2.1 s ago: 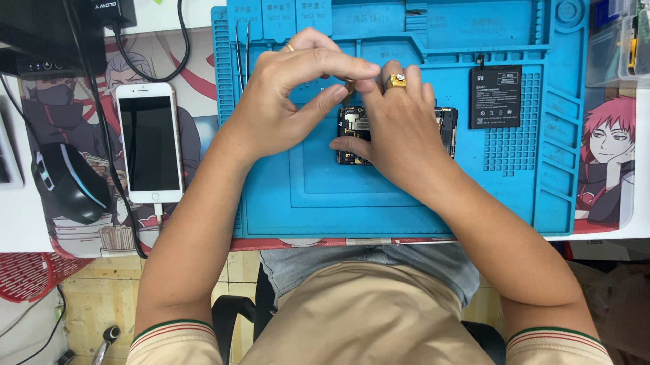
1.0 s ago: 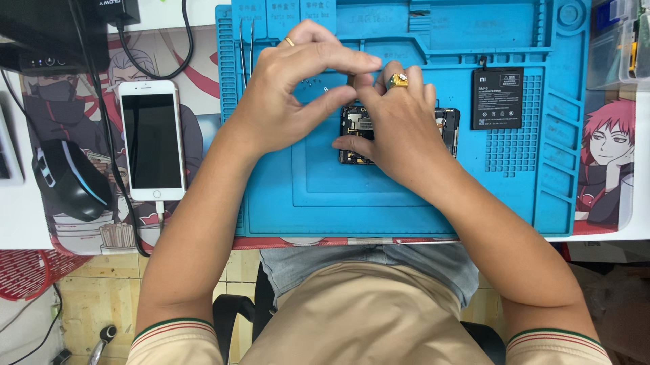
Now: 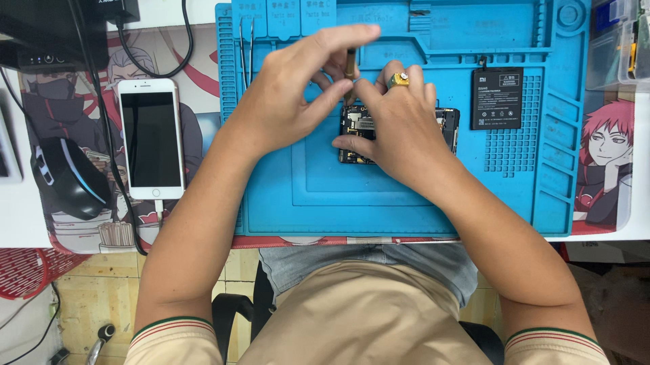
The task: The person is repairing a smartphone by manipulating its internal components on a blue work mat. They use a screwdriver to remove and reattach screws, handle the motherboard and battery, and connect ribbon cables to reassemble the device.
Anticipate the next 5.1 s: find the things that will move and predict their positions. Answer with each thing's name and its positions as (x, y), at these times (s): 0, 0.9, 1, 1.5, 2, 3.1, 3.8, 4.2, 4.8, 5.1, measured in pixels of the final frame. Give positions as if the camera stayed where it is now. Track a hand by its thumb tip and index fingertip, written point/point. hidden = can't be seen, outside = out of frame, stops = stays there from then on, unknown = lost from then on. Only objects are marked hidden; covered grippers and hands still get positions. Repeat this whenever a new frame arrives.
brass precision screwdriver: (350, 69) (303, 26) (304, 28) (315, 40) (317, 42) (350, 84) (353, 95) (355, 102) stops
left hand: (350, 78)/(372, 36) (307, 34)/(302, 14) (308, 31)/(304, 2) (327, 36)/outside (332, 41)/outside (356, 94)/(370, 61) (369, 106)/(370, 89) (364, 109)/(368, 98) (367, 117)/(370, 103) (364, 114)/(376, 98)
right hand: (336, 144)/(357, 92) (337, 165)/(351, 102) (335, 163)/(350, 106) (343, 106)/(353, 90) (344, 98)/(354, 100) (338, 162)/(359, 94) (338, 161)/(357, 91) (337, 161)/(353, 92) (338, 160)/(353, 92) (336, 159)/(355, 101)

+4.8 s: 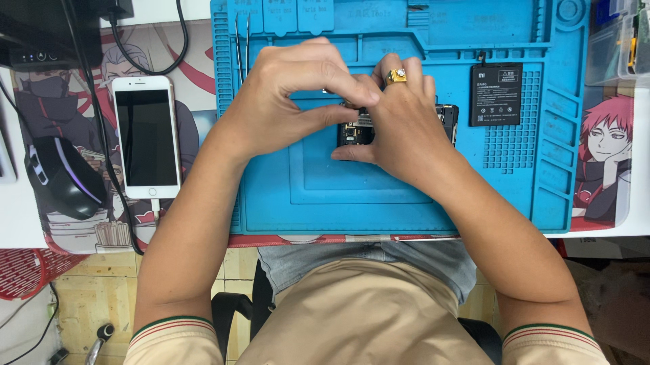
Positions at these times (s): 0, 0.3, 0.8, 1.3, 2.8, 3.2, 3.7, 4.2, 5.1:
brass precision screwdriver: (350, 103) (350, 101) hidden hidden (303, 51) (303, 53) (305, 51) (308, 53) (326, 91)
left hand: (366, 116)/(370, 101) (363, 112)/(375, 96) (348, 115)/(342, 107) (351, 112)/(352, 117) (332, 45)/(302, 10) (334, 50)/(301, 17) (331, 49)/(305, 13) (331, 51)/(309, 14) (349, 95)/(342, 76)
right hand: (336, 158)/(352, 90) (335, 158)/(354, 99) (338, 159)/(359, 96) (335, 156)/(359, 98) (334, 106)/(345, 90) (336, 102)/(350, 97) (336, 105)/(350, 93) (344, 95)/(353, 94) (339, 166)/(356, 102)

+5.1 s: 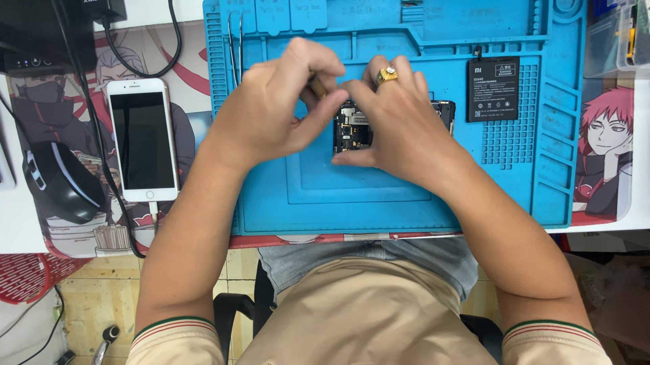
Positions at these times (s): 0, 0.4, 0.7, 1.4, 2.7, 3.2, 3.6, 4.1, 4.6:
brass precision screwdriver: (319, 89) (334, 109) (338, 109) hidden hidden hidden hidden hidden hidden
left hand: (342, 92)/(334, 74) (353, 108)/(353, 101) (355, 111)/(351, 103) (347, 117)/(349, 126) (357, 124)/(340, 123) (337, 125)/(348, 129) (353, 134)/(378, 122) (346, 124)/(352, 121) (334, 124)/(357, 131)
right hand: (335, 164)/(351, 100) (334, 154)/(343, 102) (334, 153)/(348, 102) (325, 151)/(353, 107) (327, 143)/(352, 112) (327, 149)/(353, 113) (349, 140)/(348, 105) (327, 150)/(348, 104) (337, 148)/(353, 111)

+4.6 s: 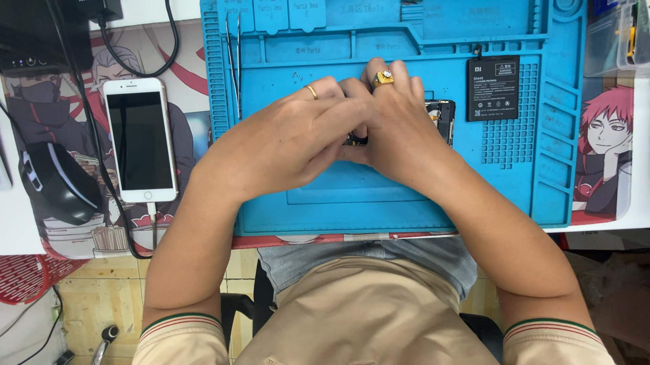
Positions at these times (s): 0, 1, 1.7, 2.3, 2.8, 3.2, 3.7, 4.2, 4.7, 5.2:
brass precision screwdriver: hidden (262, 39) (278, 40) (286, 43) (305, 51) (308, 53) (312, 69) (327, 97) hidden hidden
opened black smartphone: (394, 129) (391, 129) (396, 108) stops
left hand: (334, 126)/(357, 133) (281, 27)/(263, 10) (293, 31)/outside (297, 31)/outside (318, 44)/(310, 3) (320, 46)/(315, 1) (324, 62)/(324, 35) (342, 89)/(337, 92) (351, 99)/(340, 106) (366, 114)/(353, 102)
right hand: (336, 149)/(352, 112) (348, 165)/(336, 94) (337, 120)/(354, 55) (349, 91)/(348, 66) (343, 92)/(353, 80) (348, 86)/(356, 82) (353, 93)/(352, 73) (338, 98)/(354, 87) (350, 98)/(352, 87) (336, 105)/(348, 82)

